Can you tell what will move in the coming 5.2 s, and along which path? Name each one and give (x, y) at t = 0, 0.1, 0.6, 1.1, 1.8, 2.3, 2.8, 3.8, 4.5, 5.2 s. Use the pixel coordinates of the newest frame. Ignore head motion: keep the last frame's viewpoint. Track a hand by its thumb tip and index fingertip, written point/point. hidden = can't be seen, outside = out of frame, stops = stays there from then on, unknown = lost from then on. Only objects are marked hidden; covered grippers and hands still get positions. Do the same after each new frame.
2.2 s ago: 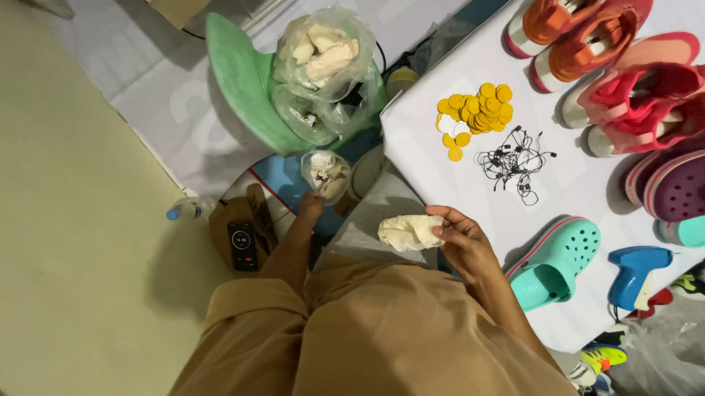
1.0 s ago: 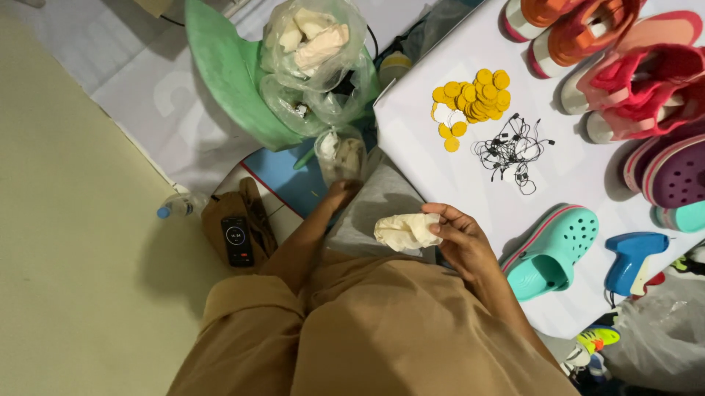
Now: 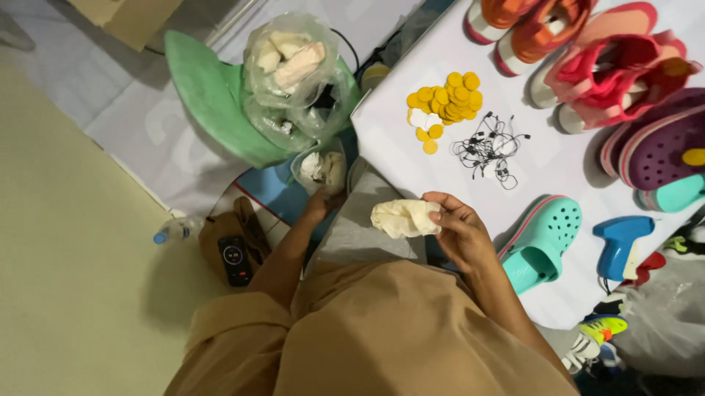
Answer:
crumpled cream paper wad: (404, 218) (409, 213) (496, 222) (583, 290) (534, 260) (509, 244) (557, 259) (511, 262) (492, 264) (523, 273)
left hand: (330, 182)/(333, 180) (329, 204)/(325, 188) (431, 212)/(440, 186) (570, 292)/(566, 262) (505, 260)/(503, 240) (489, 240)/(480, 244) (555, 278)/(561, 233) (540, 271)/(543, 266) (525, 235)/(502, 258) (514, 242)/(518, 237)
right hand: (435, 216)/(426, 197) (441, 212)/(434, 192) (540, 236)/(534, 208) (607, 349)/(634, 298) (574, 289)/(583, 260) (517, 275)/(543, 252) (565, 275)/(557, 256) (507, 277)/(505, 267) (483, 271)/(482, 265) (517, 280)/(509, 285)

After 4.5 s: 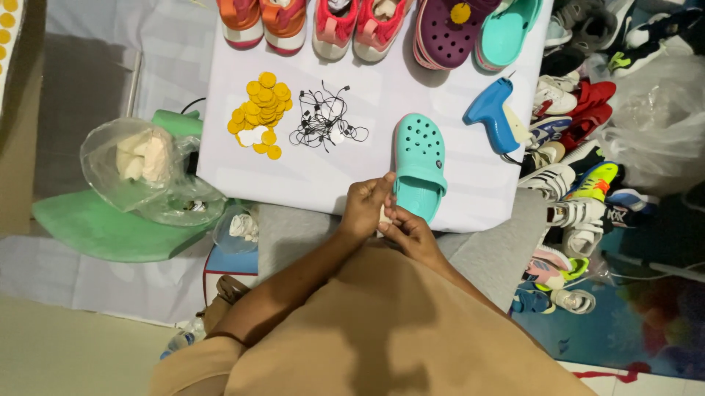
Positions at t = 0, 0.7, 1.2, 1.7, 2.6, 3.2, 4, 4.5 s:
crumpled cream paper wad: (384, 217) (427, 200) (417, 190) (417, 192) (419, 186) (412, 184) hidden hidden
left hand: (391, 174)/(389, 206) (385, 188)/(387, 180) (401, 224)/(412, 193) (399, 226)/(406, 189) (405, 214)/(414, 184) (396, 220)/(404, 188) (399, 220)/(404, 201) (394, 214)/(401, 193)
right hand: (384, 226)/(380, 221) (423, 211)/(423, 219) (415, 202)/(426, 204) (419, 216)/(434, 198) (413, 225)/(419, 196) (403, 219)/(411, 187) (403, 216)/(411, 183) (396, 205)/(407, 173)

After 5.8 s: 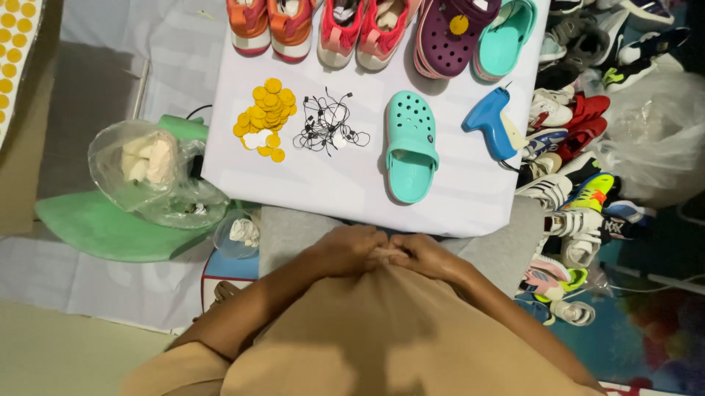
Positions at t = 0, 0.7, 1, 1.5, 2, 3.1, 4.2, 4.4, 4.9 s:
round yellow tag with black string: hidden hidden hidden hidden (319, 143) (376, 183) (381, 194) (394, 198) (400, 200)
left hand: (383, 263)/(381, 249) (392, 282)/(387, 281) (363, 192)/(370, 184) (335, 120)/(334, 116) (292, 131)/(294, 129) (362, 174)/(362, 174) (374, 184)/(377, 180) (376, 185)/(378, 181) (390, 206)/(396, 179)
right hand: (392, 262)/(391, 256) (392, 254)/(384, 241) (390, 238)/(384, 230) (388, 228)/(382, 217) (389, 227)/(383, 216) (423, 197)/(414, 196) (392, 210)/(394, 176) (390, 209)/(382, 195) (402, 206)/(400, 206)

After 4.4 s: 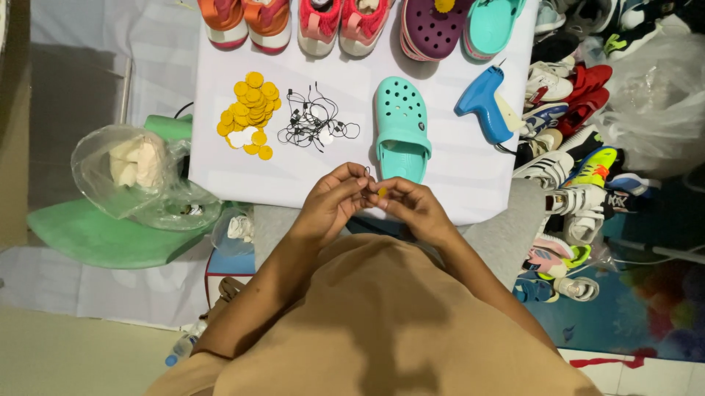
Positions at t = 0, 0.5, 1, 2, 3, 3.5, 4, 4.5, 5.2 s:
round yellow tag with black string: (382, 191) (389, 192) (385, 198) (362, 183) (378, 198) (379, 198) (389, 199) (392, 199) (371, 183)
left hand: (363, 179)/(365, 174) (379, 201)/(384, 172) (388, 212)/(389, 188) (357, 183)/(368, 185) (376, 206)/(378, 197) (371, 197)/(374, 193) (375, 198)/(381, 201) (379, 196)/(384, 200) (360, 177)/(359, 159)
right hand: (378, 203)/(370, 189) (392, 198)/(390, 199) (393, 201)/(391, 212) (401, 206)/(398, 205) (413, 197)/(408, 196) (418, 189)/(414, 190) (393, 207)/(389, 200) (397, 202)/(397, 205) (417, 186)/(413, 187)

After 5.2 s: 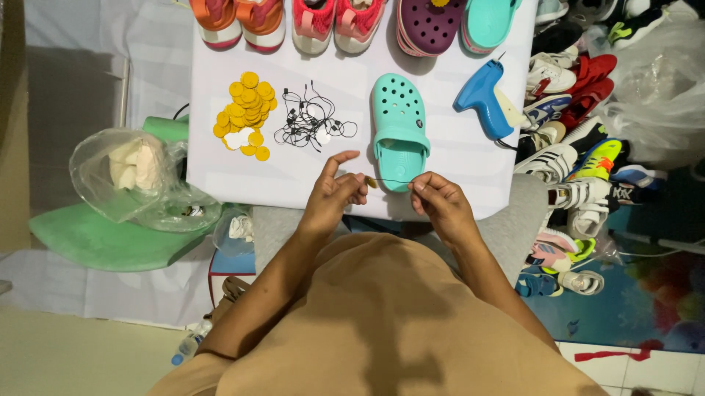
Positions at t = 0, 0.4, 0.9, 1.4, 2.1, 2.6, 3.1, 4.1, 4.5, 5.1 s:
turquoise clog: (400, 132) (400, 132) (400, 132) (400, 132) (401, 138) (397, 153) (401, 166) (394, 164) stops
round yellow tag with black string: (371, 181) (384, 200) (383, 200) (374, 169) (392, 134) (389, 151) (392, 160) (385, 158) stops
left hand: (359, 176)/(358, 157) (387, 211)/(392, 196) (378, 207)/(379, 201) (377, 176)/(378, 164) (382, 153)/(383, 137) (384, 172)/(384, 157) (386, 184)/(387, 168) (379, 184)/(382, 167) (379, 185)/(387, 162) (379, 183)/(381, 166)
right hand: (418, 184)/(413, 186) (394, 203)/(392, 205) (396, 205)/(391, 207) (405, 180)/(402, 173) (408, 139)/(407, 134) (402, 150)/(398, 147) (397, 166)/(398, 163) (388, 189)/(392, 170) (389, 180)/(392, 167) (388, 178)/(393, 162)

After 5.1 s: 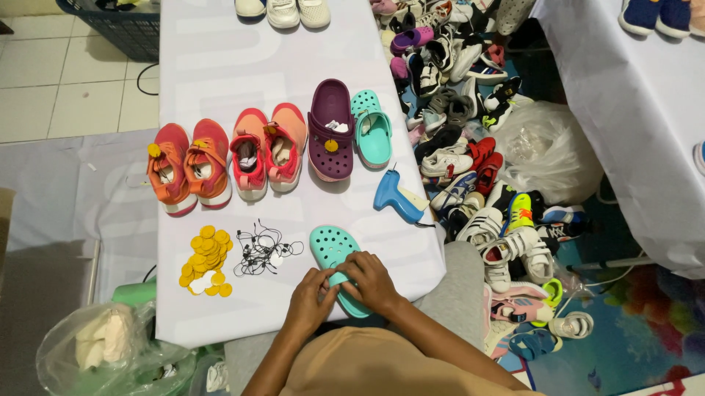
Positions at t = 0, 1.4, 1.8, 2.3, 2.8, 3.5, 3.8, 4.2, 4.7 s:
turquoise clog: (342, 271) (345, 257) stops
round yellow tag with black string: (334, 268) (334, 245) (342, 256) stops
left hand: (336, 289)/(334, 274) (336, 251)/(339, 240) (343, 270)/(340, 256) (345, 267)/(336, 249) (346, 266)/(334, 253) (337, 281)/(336, 266) (350, 292)/(355, 277) (347, 305)/(354, 293) (338, 269)/(336, 258)
right hand: (338, 283)/(340, 269) (364, 278)/(364, 275) (360, 290)/(362, 287) (357, 294)/(357, 291) (356, 297)/(357, 295) (358, 297)/(359, 294) (358, 298)/(358, 293) (360, 298)/(360, 293) (360, 292)/(359, 289)

